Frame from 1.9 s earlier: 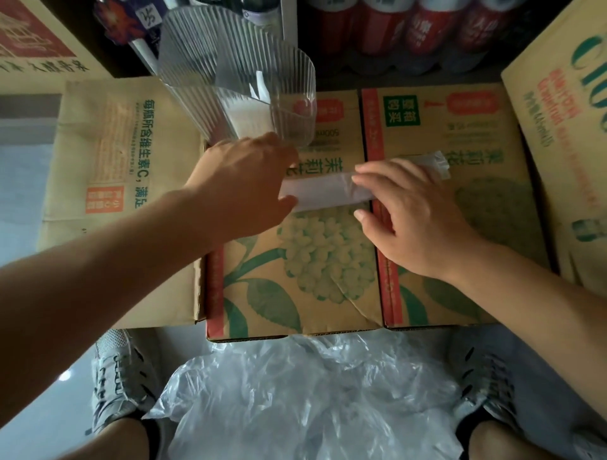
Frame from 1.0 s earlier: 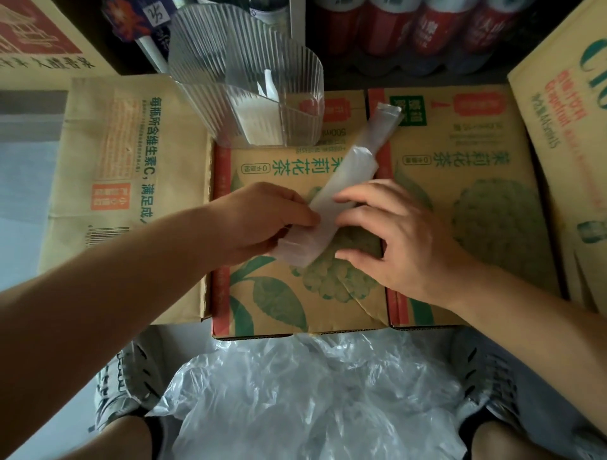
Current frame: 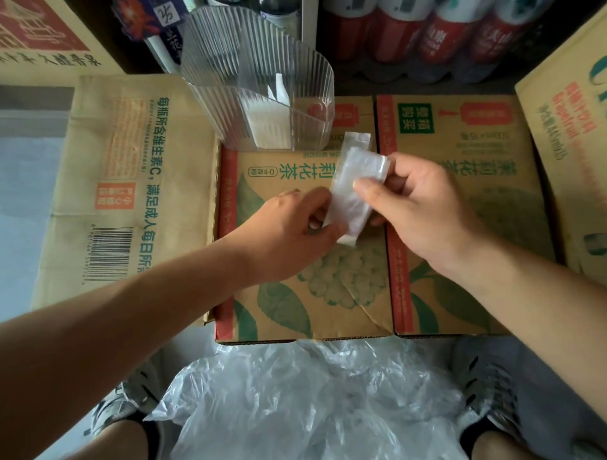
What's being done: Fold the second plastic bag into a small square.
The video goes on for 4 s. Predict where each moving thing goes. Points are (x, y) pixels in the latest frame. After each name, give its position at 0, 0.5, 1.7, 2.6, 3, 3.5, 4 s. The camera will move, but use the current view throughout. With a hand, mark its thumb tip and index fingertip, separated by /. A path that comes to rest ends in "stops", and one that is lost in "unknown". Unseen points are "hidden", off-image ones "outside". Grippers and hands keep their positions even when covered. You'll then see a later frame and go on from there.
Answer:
translucent plastic bag: (355, 190) (350, 186) (342, 172) stops
left hand: (342, 225)/(323, 227) (337, 216)/(322, 193) (314, 204)/(329, 185) (338, 264)/(337, 197) (335, 273)/(338, 205) stops
right hand: (359, 183)/(358, 181) (357, 143)/(359, 147) (357, 129)/(364, 133) (357, 130)/(364, 134) (367, 124)/(367, 120) (348, 183)/(335, 155) (345, 143)/(358, 119)

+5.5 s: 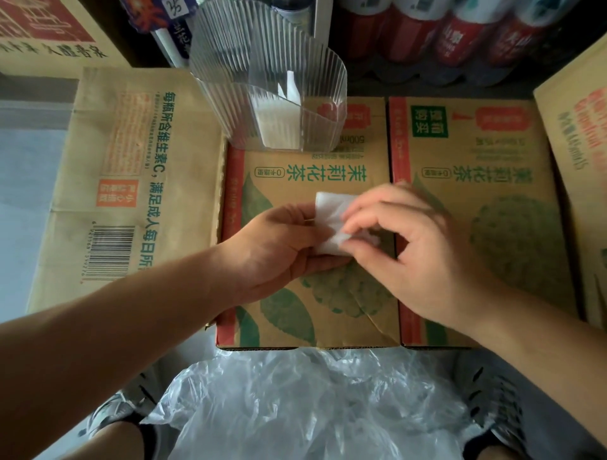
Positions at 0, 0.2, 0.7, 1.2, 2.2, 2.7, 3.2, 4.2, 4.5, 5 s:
translucent plastic bag: (336, 220) (343, 232) (337, 234) (334, 233) (336, 228) (336, 234) (327, 218) (333, 219) (335, 220) (335, 231)
left hand: (337, 240)/(359, 221) (330, 230)/(362, 224) (337, 246)/(359, 232) (339, 248)/(344, 217) (337, 218)/(352, 221) (341, 235)/(345, 229) (324, 219)/(339, 209) (328, 234)/(348, 211) (326, 220)/(331, 202) (326, 223)/(333, 217)
right hand: (344, 238)/(344, 237) (343, 217)/(345, 215) (346, 213)/(352, 200) (347, 216)/(348, 211) (341, 218)/(347, 207) (341, 226)/(346, 219) (333, 258)/(342, 233) (343, 214)/(344, 215) (344, 219)/(345, 209) (329, 230)/(341, 215)

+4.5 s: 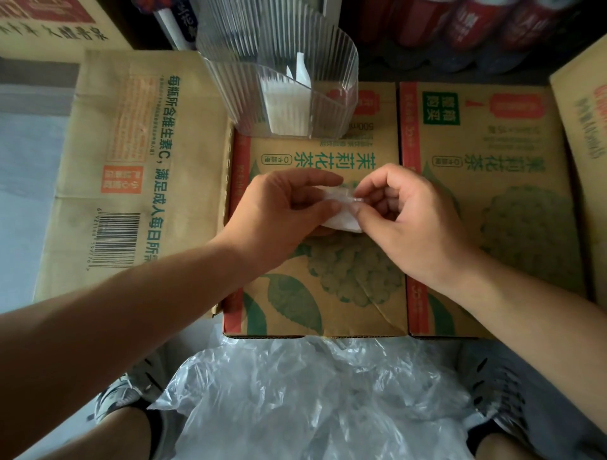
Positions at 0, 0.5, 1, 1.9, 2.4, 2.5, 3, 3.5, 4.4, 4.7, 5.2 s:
translucent plastic bag: (343, 209) (343, 220) (345, 218) (351, 203) (360, 203) (360, 203) (357, 202) (355, 201) (360, 203) (359, 208) (357, 209)
left hand: (334, 208)/(340, 190) (334, 212)/(342, 205) (346, 231)/(340, 210) (326, 193)/(333, 164) (340, 261)/(348, 195) (339, 260)/(349, 196) (337, 259)/(347, 194) (336, 260)/(350, 200) (329, 261)/(344, 201) (316, 247)/(323, 201) (330, 235)/(323, 198)
right hand: (353, 207)/(354, 198) (338, 219)/(350, 204) (341, 221)/(353, 204) (367, 204)/(353, 193) (380, 212)/(362, 190) (386, 221)/(370, 190) (374, 248)/(367, 195) (374, 248)/(367, 195) (374, 244)/(365, 193) (381, 229)/(379, 195) (363, 224)/(378, 205)

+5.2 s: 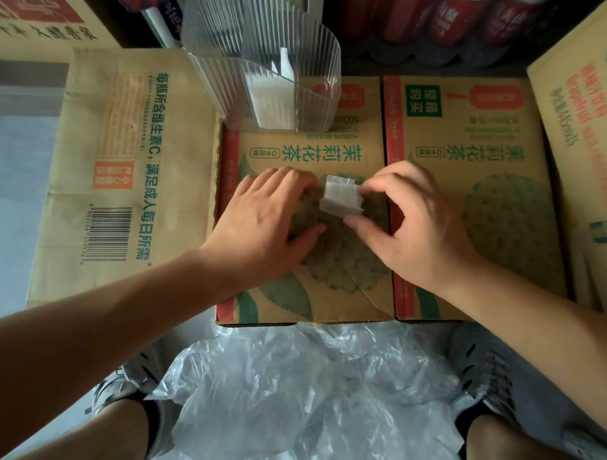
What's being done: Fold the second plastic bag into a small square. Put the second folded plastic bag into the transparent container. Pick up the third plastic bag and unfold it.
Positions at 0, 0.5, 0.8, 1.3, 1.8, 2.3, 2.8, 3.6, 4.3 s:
translucent plastic bag: (341, 196) (335, 199) (330, 185) (330, 44) (317, 110) stops
left hand: (317, 224)/(310, 189) (332, 189)/(324, 182) (320, 177)/(321, 173) (272, 127)/(229, 117) (254, 98)/(216, 69) (251, 106)/(213, 72) (254, 109)/(212, 76) (259, 315)/(258, 326) (216, 408)/(209, 399)
right hand: (349, 213)/(363, 194) (338, 191)/(340, 207) (323, 189)/(338, 166) (340, 26)/(338, 27) (333, 120)/(311, 96) (312, 128)/(307, 87) (308, 127)/(308, 69) (327, 387)/(329, 374) (285, 415)/(289, 420)

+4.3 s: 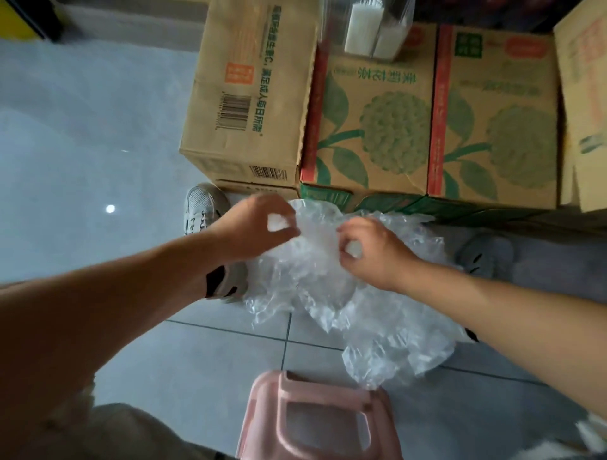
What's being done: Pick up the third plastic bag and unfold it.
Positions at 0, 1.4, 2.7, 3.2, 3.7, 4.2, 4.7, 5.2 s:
translucent plastic bag: (319, 247) (373, 94) (396, 90) (389, 91) (388, 94) (390, 134) (396, 127) (384, 129)
left hand: (299, 231)/(294, 226) (341, 57)/(335, 62) (353, 123)/(349, 131) (339, 122)/(336, 130) (343, 120)/(335, 127) (338, 144)/(356, 128) (342, 147)/(336, 145) (378, 86)/(359, 94)
right hand: (339, 254)/(342, 255) (457, 86)/(456, 101) (444, 113)/(443, 116) (478, 121)/(485, 117) (474, 136)/(486, 132) (379, 77)/(377, 64) (386, 52)/(390, 61) (383, 83)/(385, 73)

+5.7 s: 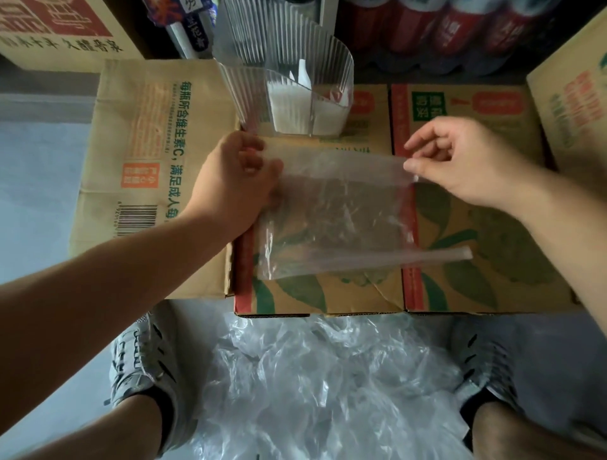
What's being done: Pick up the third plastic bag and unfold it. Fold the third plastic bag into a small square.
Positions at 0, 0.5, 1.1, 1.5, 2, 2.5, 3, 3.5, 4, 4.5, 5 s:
translucent plastic bag: (337, 211) (340, 210) (345, 197) (345, 196) (335, 200) (330, 199) (333, 196) (336, 191) (336, 168) (335, 171) (349, 186)
left hand: (276, 161)/(266, 152) (301, 260)/(293, 200) (309, 252)/(291, 186) (311, 254)/(291, 185) (297, 278)/(300, 221) (279, 271)/(281, 255) (291, 271)/(293, 229) (282, 202)/(275, 200) (271, 148)/(275, 153) (274, 151)/(269, 140) (310, 202)/(329, 162)
right hand: (404, 164)/(405, 152) (382, 268)/(401, 251) (462, 208)/(480, 211) (455, 225)/(487, 219) (379, 254)/(380, 236) (376, 251)/(382, 241) (381, 236)/(386, 240) (382, 221)/(384, 214) (377, 146)/(384, 152) (367, 144)/(374, 140) (371, 169)/(373, 168)

